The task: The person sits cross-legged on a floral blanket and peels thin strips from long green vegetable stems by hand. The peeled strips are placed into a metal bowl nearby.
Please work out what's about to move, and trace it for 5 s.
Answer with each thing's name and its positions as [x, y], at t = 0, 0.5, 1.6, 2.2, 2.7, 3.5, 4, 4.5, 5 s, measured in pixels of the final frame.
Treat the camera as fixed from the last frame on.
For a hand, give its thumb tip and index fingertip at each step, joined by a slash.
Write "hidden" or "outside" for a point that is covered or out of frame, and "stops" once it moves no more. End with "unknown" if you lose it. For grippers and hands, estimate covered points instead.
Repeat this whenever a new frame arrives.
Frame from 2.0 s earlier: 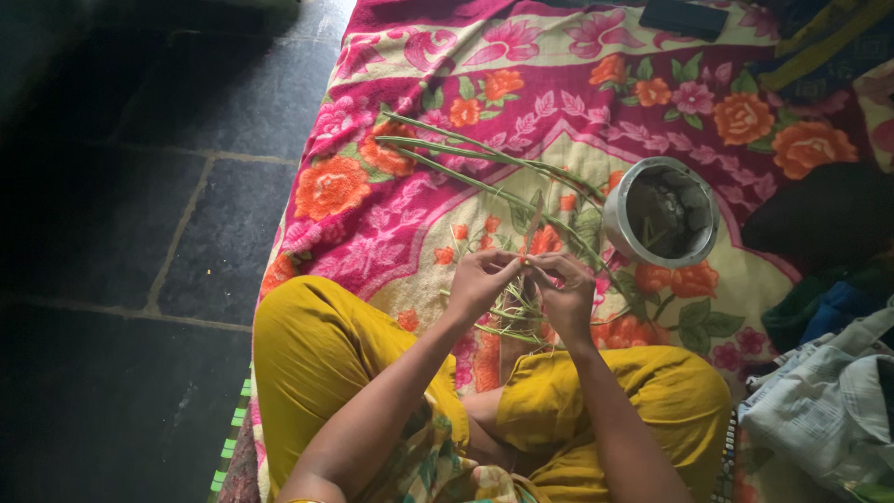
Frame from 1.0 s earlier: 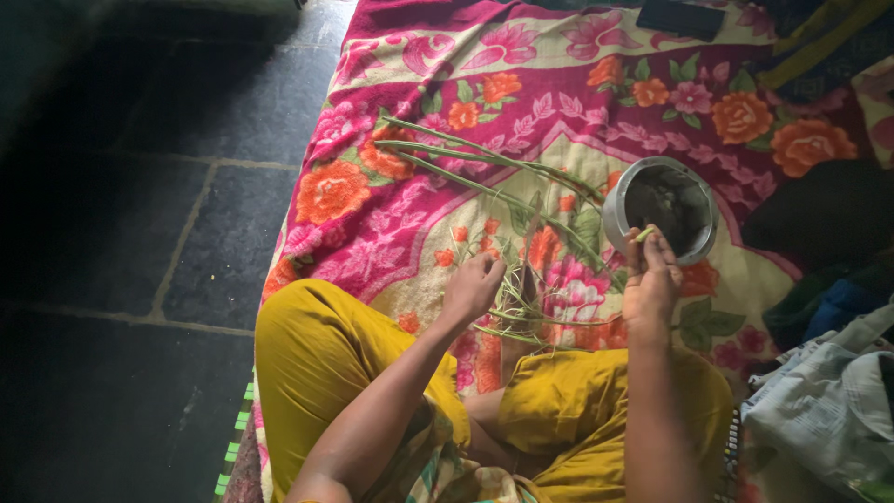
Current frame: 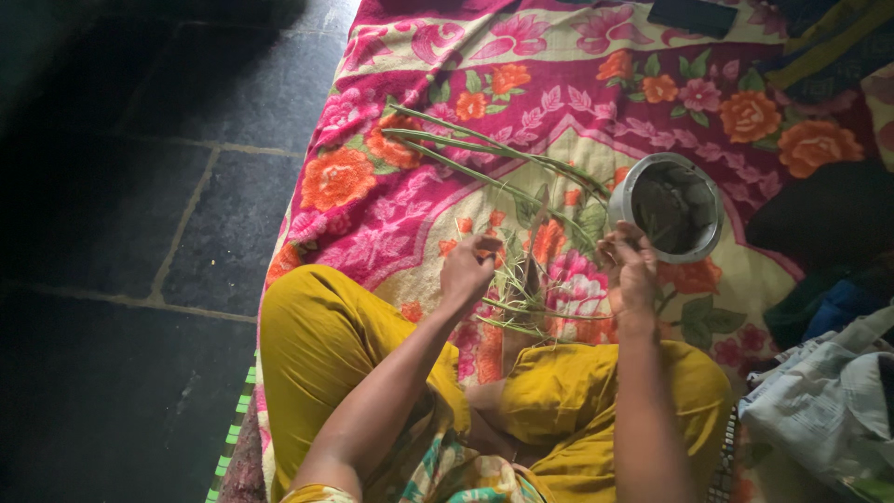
long thin green drumstick pod: [562, 316] [537, 313] [620, 266] [620, 257] [648, 245] [604, 275] [613, 282] [610, 288] [607, 293]
short green drumstick piece: hidden hidden hidden hidden hidden [515, 264] [520, 265] [528, 247] [524, 239]
left hand: [493, 254]/[501, 241] [488, 240]/[486, 237] [527, 257]/[529, 247] [518, 243]/[519, 234] [515, 246]/[517, 241] [512, 274]/[514, 271] [528, 271]/[519, 266] [529, 252]/[526, 247] [519, 241]/[522, 236]
right hand: [616, 236]/[621, 226] [523, 283]/[521, 278] [547, 259]/[551, 254] [550, 250]/[545, 239] [556, 254]/[545, 240] [545, 267]/[538, 264] [549, 273]/[543, 259] [534, 255]/[538, 245] [524, 254]/[530, 245]

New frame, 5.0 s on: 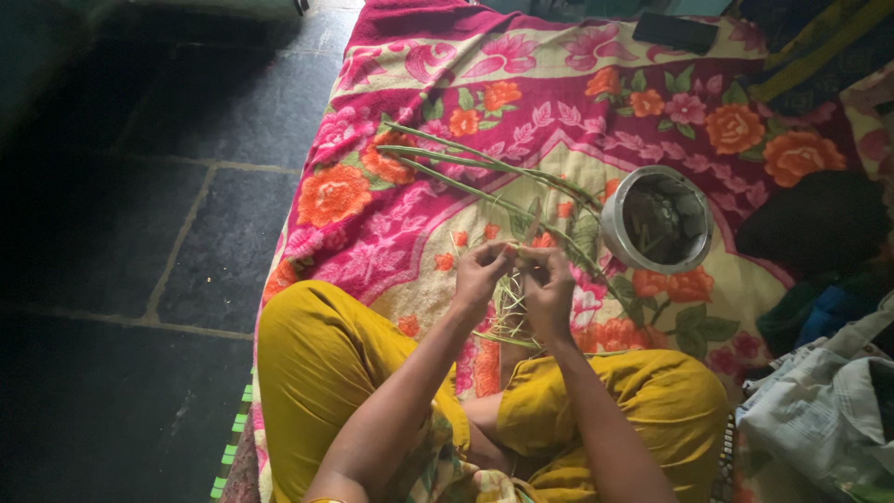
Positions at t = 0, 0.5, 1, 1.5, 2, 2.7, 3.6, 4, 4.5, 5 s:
long thin green drumstick pod: [598, 300] [596, 305] [591, 310] [587, 323] [592, 323] hidden [525, 309] stops
short green drumstick piece: [517, 247] [522, 257] [523, 258] [522, 265] [519, 278] [521, 258] [518, 272] [519, 266] stops
left hand: [512, 250]/[515, 245] [519, 264]/[519, 251] [514, 267]/[520, 253] [509, 274]/[518, 264] [515, 290]/[509, 282] [501, 237]/[504, 223] [501, 241]/[507, 232] [511, 263]/[512, 267] [520, 264]/[513, 263] [508, 258]/[507, 254]
right hand: [518, 262]/[523, 254] [538, 263]/[543, 254] [536, 262]/[542, 256] [527, 268]/[534, 264] [529, 287]/[535, 281] [520, 262]/[524, 256] [520, 280]/[517, 270] [521, 278]/[519, 261] [526, 274]/[526, 258] [524, 270]/[521, 261]

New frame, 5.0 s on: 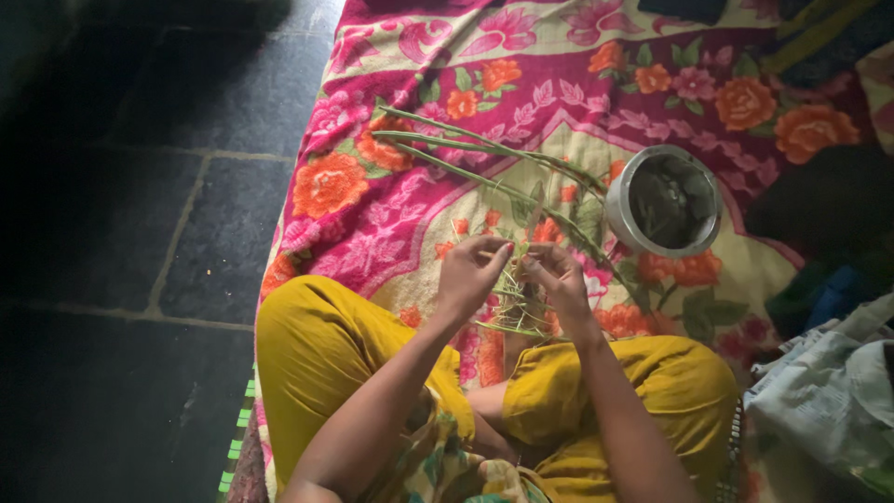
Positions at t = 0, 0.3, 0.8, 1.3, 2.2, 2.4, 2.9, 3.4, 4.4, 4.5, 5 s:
short green drumstick piece: [522, 251] [521, 252] [518, 254] [525, 253] [528, 252] [526, 257] [548, 239] [518, 264] [526, 256] [525, 256] [518, 258]
left hand: [510, 249]/[509, 244] [505, 246]/[506, 241] [508, 246]/[506, 241] [516, 259]/[511, 255] [517, 263]/[518, 256] [517, 263]/[516, 262] [515, 295]/[510, 292] [517, 267]/[518, 239] [513, 260]/[514, 251] stops
right hand: [528, 260]/[525, 250] [526, 261]/[520, 250] [523, 262]/[521, 251] [533, 255]/[530, 242] [535, 258]/[534, 243] [533, 261]/[532, 246] [552, 249]/[557, 229] [528, 270]/[524, 257] [532, 262]/[528, 244] [527, 263]/[523, 244] [517, 269]/[516, 254]

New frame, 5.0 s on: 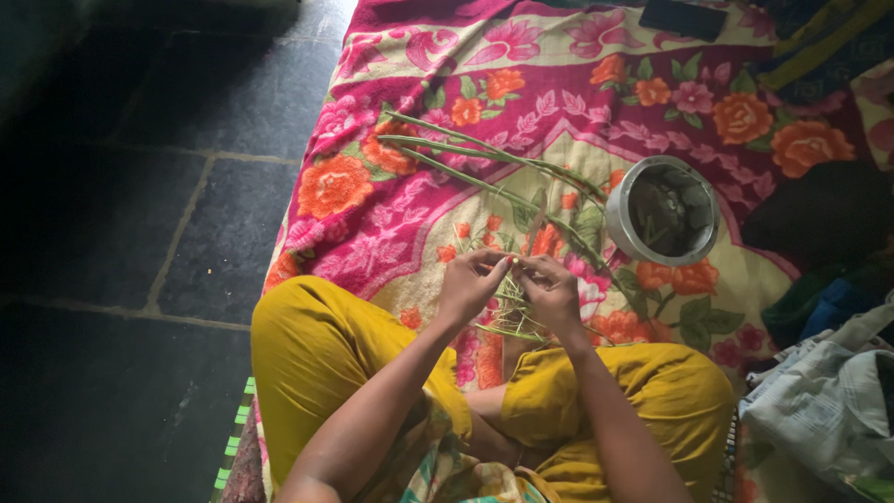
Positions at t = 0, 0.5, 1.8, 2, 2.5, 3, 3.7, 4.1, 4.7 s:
short green drumstick piece: [517, 261] [517, 260] [527, 257] [562, 248] [517, 259] [518, 257] [513, 263] [512, 264] [519, 261]
right hand: [515, 272]/[514, 257] [516, 270]/[517, 257] [528, 269]/[522, 251] [569, 248]/[568, 233] [517, 269]/[514, 251] [518, 269]/[520, 256] [518, 274]/[519, 264] [517, 277]/[516, 265] [523, 270]/[525, 259]

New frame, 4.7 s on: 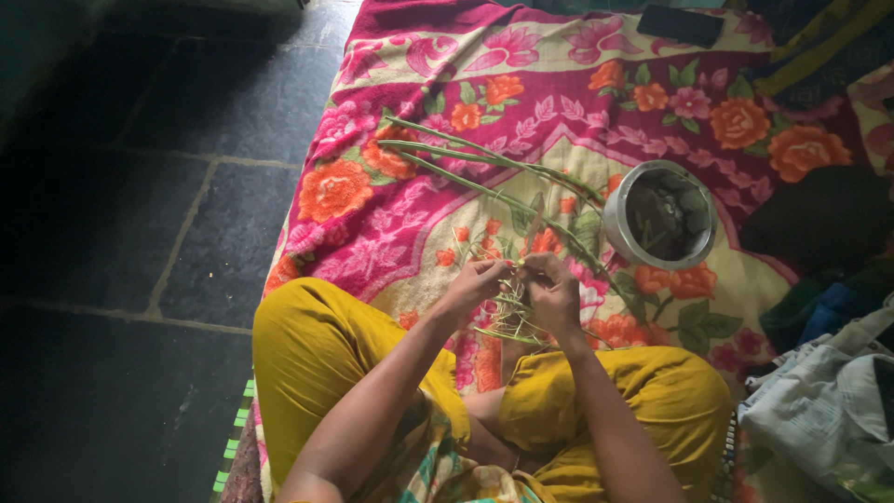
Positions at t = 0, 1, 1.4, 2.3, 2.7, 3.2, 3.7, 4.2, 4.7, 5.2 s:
short green drumstick piece: [520, 264] [567, 249] [547, 255] [518, 256] [518, 260] [512, 262] [514, 263] [535, 251] [531, 257] [519, 262]
left hand: [506, 263]/[516, 273] [493, 262]/[499, 271] [494, 262]/[501, 275] [505, 257]/[509, 247] [511, 263]/[516, 251] [506, 259]/[507, 253] stops
right hand: [523, 273]/[525, 263] [573, 247]/[576, 243] [554, 250]/[548, 242] [527, 270]/[529, 253] [517, 275]/[520, 265] [518, 274]/[518, 262] [516, 275]/[517, 265] [535, 258]/[534, 246] [534, 259]/[525, 248] [525, 268]/[520, 257]

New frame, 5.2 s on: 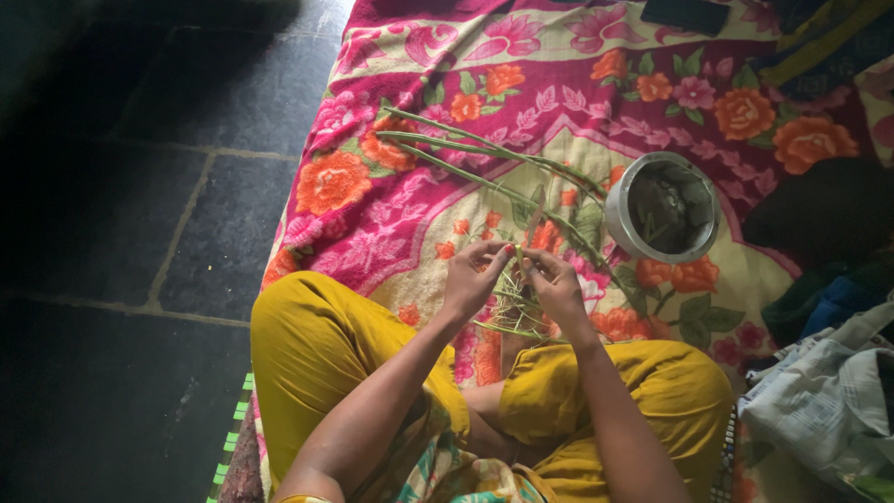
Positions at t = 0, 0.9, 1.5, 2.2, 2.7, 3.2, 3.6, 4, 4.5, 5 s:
short green drumstick piece: [521, 257] [519, 266] [531, 265] [532, 270] [538, 259] [532, 265] [527, 264] [526, 263] [544, 256] [551, 253]
left hand: [510, 251]/[511, 245] [512, 271]/[509, 268] [521, 275]/[516, 274] [514, 264]/[506, 263] [524, 282]/[529, 272] [530, 290]/[528, 280] [526, 283]/[519, 273] [506, 256]/[494, 243] [492, 243]/[487, 236] [524, 272]/[527, 262]
right hand: [527, 263]/[522, 252] [531, 272]/[523, 258] [538, 256]/[536, 242] [539, 260]/[536, 245] [542, 256]/[540, 251] [540, 259]/[535, 256] [535, 260]/[525, 253] [523, 265]/[515, 249] [552, 250]/[548, 230] [561, 246]/[556, 234]

